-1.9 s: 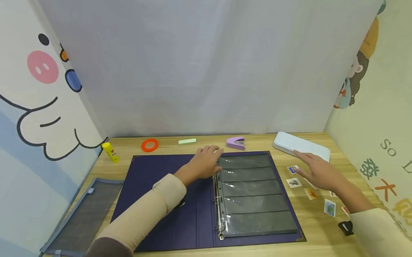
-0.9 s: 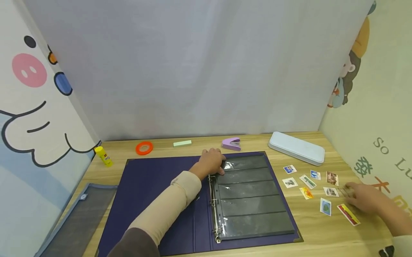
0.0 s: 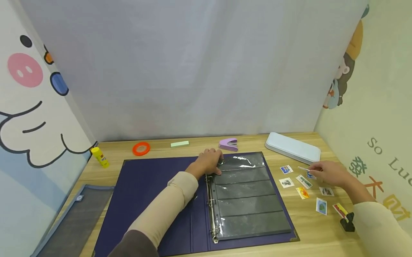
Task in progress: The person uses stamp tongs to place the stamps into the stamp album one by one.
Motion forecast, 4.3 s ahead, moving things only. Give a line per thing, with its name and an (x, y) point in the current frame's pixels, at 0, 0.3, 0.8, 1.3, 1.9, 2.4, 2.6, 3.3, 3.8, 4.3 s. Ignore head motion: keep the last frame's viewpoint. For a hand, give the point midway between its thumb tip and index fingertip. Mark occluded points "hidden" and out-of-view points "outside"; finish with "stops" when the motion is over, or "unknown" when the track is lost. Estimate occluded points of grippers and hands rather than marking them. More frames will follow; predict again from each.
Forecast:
metal stamp tongs: (305, 169) (300, 170) (296, 167) (274, 150) (239, 145) (230, 154) (227, 157) (242, 152) (282, 168) (300, 178)
purple-blue stamp: (286, 169) (286, 169) (284, 168) (262, 152) (231, 149) (225, 163) (223, 166) stops
right hand: (300, 169) (294, 169) (292, 166) (271, 151) (239, 144) (229, 151) (226, 153) (240, 150) (278, 166) (295, 177)

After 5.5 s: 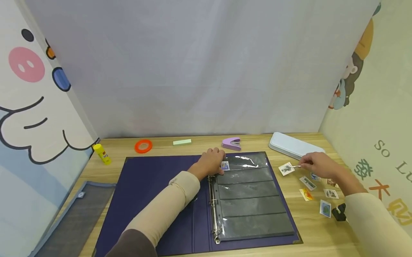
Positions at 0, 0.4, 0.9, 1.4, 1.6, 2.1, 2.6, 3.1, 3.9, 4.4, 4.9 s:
metal stamp tongs: (297, 166) (273, 147) (251, 147) (243, 154) (242, 155) (263, 151) (301, 172) (315, 187) (310, 190) (298, 172) (261, 158)
white stamp with dark drawing: (286, 168) (264, 150) (243, 152) (239, 163) stops
yellow-orange stamp: (306, 194) (306, 194) (306, 194) (306, 194) (306, 194) (306, 194) (306, 194) (306, 194) (300, 191) (287, 176) (253, 162)
left hand: (221, 163) (221, 163) (220, 163) (221, 162) (221, 162) (222, 160) (222, 170) (222, 174) stops
right hand: (291, 164) (269, 146) (248, 145) (239, 152) (239, 152) (260, 148) (294, 169) (311, 184) (305, 186) (294, 171) (259, 156)

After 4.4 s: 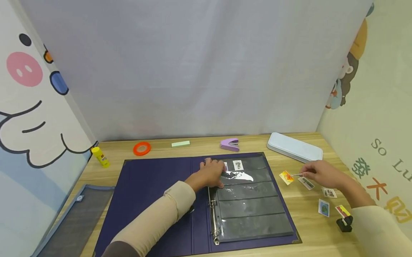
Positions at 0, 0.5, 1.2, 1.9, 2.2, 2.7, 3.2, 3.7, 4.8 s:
metal stamp tongs: (298, 174) (260, 160) (240, 165) (240, 167) (262, 164) (304, 171) (317, 179) (314, 177) (253, 157)
yellow-orange stamp: (286, 178) (252, 164) (236, 175) (234, 180) stops
long white and green stamp: (306, 183) (306, 183) (306, 183) (306, 183) (306, 183) (306, 183) (306, 183) (303, 179) (246, 162)
right hand: (294, 172) (258, 157) (237, 161) (238, 163) (259, 160) (298, 168) (311, 177) (306, 173) (250, 154)

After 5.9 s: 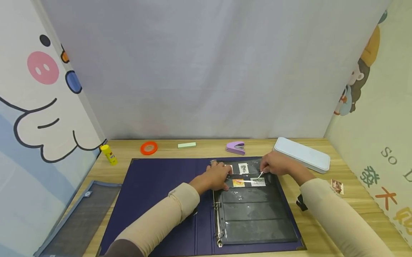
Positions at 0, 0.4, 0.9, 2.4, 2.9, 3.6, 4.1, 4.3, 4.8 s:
metal stamp tongs: (261, 174) (272, 164) (315, 174) (324, 178) (287, 173) (252, 181) (243, 187) (241, 188) (250, 178)
small blue and white stamp: (320, 182) (320, 182) (320, 182) (313, 175) (277, 173) (246, 188) (239, 196) stops
left hand: (227, 179) (228, 177) (230, 187) (228, 192) stops
right hand: (257, 168) (270, 162) (308, 171) (317, 176) (283, 170) (249, 175) (240, 180) (239, 181) (247, 174)

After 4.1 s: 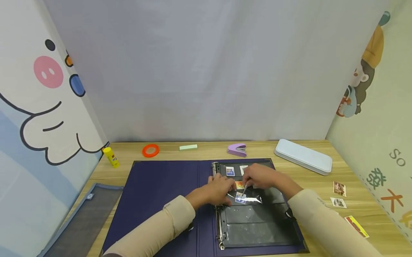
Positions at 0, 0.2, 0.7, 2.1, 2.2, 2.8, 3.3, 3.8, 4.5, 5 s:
metal stamp tongs: (245, 189) (243, 190) (252, 180) (353, 197) (355, 198) (340, 194) (306, 178) (277, 173) (260, 183) (263, 181)
white stamp with grey-brown picture: (339, 203) (339, 203) (339, 203) (339, 203) (339, 203) (326, 196) (294, 183) (267, 180) (258, 197) (258, 197)
right hand: (242, 182) (240, 183) (249, 175) (345, 192) (347, 193) (333, 190) (302, 175) (273, 169) (255, 178) (260, 175)

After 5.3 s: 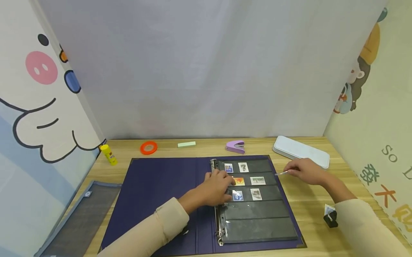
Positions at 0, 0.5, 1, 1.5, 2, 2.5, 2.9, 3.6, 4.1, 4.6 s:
metal stamp tongs: (283, 173) (326, 179) (350, 186) (354, 189) (347, 187) (344, 189) (339, 187) (342, 179) (300, 181) (267, 185)
reddish-brown picture stamp: (337, 185) (337, 185) (337, 185) (337, 185) (333, 183) (330, 181) (327, 178) (329, 173) (287, 177) (256, 190)
left hand: (230, 188) (231, 204) (230, 212) (229, 209) (230, 210) (230, 208) stops
right hand: (279, 169) (320, 177) (344, 183) (348, 186) (342, 184) (339, 186) (334, 183) (335, 177) (297, 177) (264, 179)

